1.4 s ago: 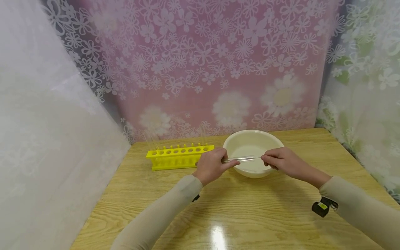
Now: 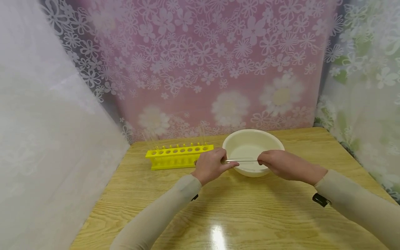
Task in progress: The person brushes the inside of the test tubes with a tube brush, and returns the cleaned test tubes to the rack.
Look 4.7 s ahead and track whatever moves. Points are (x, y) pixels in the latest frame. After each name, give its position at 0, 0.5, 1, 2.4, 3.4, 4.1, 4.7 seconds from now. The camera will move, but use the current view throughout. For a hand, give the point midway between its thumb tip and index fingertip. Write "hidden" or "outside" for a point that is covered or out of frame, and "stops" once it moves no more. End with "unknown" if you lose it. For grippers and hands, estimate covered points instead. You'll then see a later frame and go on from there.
wire tube brush: (239, 161) (241, 160) (248, 160) (266, 153) (281, 149) (264, 153) (235, 159)
clear glass test tube: (227, 160) (227, 160) (229, 160) (217, 160) (215, 160) (221, 160) (223, 160)
left hand: (235, 164) (235, 165) (238, 165) (223, 163) (221, 163) (227, 163) (232, 163)
right hand: (264, 164) (267, 162) (273, 162) (300, 151) (313, 146) (295, 151) (259, 158)

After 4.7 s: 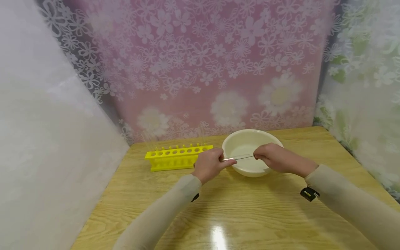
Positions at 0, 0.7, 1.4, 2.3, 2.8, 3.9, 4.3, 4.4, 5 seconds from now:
wire tube brush: (235, 159) (235, 159) (238, 156) (257, 149) (265, 150) (232, 159) (232, 161) (233, 160) (252, 151)
clear glass test tube: (223, 160) (219, 161) (222, 159) (220, 155) (217, 159) (221, 158) (220, 160) (219, 159) (207, 159)
left hand: (232, 163) (229, 164) (231, 162) (224, 158) (222, 161) (228, 162) (228, 163) (228, 163) (217, 161)
right hand: (259, 158) (259, 158) (263, 155) (285, 144) (294, 144) (256, 159) (259, 161) (260, 160) (283, 148)

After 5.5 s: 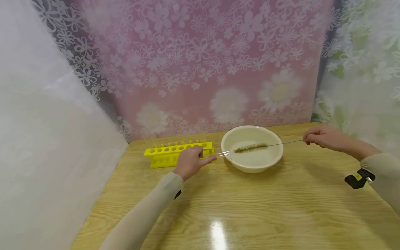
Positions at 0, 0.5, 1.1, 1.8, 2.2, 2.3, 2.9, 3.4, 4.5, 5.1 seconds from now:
wire tube brush: (275, 144) (283, 141) (281, 142) (281, 143) (281, 143) (281, 144) stops
clear glass test tube: (206, 158) (211, 157) (213, 155) (214, 152) (215, 151) (216, 150) (217, 150) (213, 147) (181, 131) (187, 132)
left hand: (212, 160) (217, 160) (220, 158) (223, 153) (225, 152) (226, 151) (226, 150) (219, 151) (192, 127) (197, 130)
right hand: (308, 140) (317, 139) (313, 138) (313, 138) (313, 138) (313, 138) (312, 138) (313, 137) (309, 138) (309, 139)

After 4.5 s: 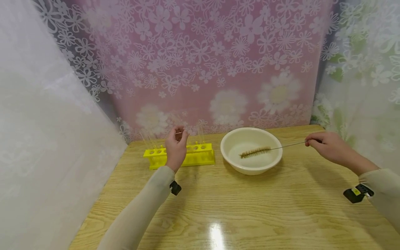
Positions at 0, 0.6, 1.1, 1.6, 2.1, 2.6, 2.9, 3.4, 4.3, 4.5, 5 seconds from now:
wire tube brush: (279, 147) (278, 148) (277, 149) (276, 149) (274, 147) (271, 150) (270, 150) (270, 151) (269, 150) (269, 149) (271, 146)
clear glass test tube: (181, 132) (187, 133) (191, 141) (192, 144) stops
left hand: (192, 129) (197, 131) (200, 137) (201, 141) (201, 141) (196, 141) (193, 145) (187, 152) (166, 153) (163, 151) (162, 148)
right hand: (308, 141) (308, 141) (306, 141) (305, 142) (300, 142) (294, 143) (294, 144) (293, 145) (294, 143) (295, 141) (297, 139)

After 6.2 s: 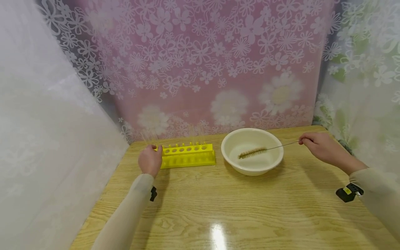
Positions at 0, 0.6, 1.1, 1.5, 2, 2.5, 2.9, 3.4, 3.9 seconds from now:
wire tube brush: (275, 147) (275, 146) (275, 145) (276, 144) (277, 143) (278, 141) (277, 139) (276, 140) (276, 142)
clear glass test tube: (156, 142) (153, 132) (162, 132) (181, 135) (200, 146) (208, 152) (210, 153) stops
left hand: (164, 147) (162, 135) (171, 133) (189, 139) (208, 147) (217, 154) (220, 155) (222, 154) (223, 154)
right hand: (302, 139) (302, 137) (302, 137) (304, 135) (305, 135) (307, 133) (307, 131) (307, 134) (306, 137)

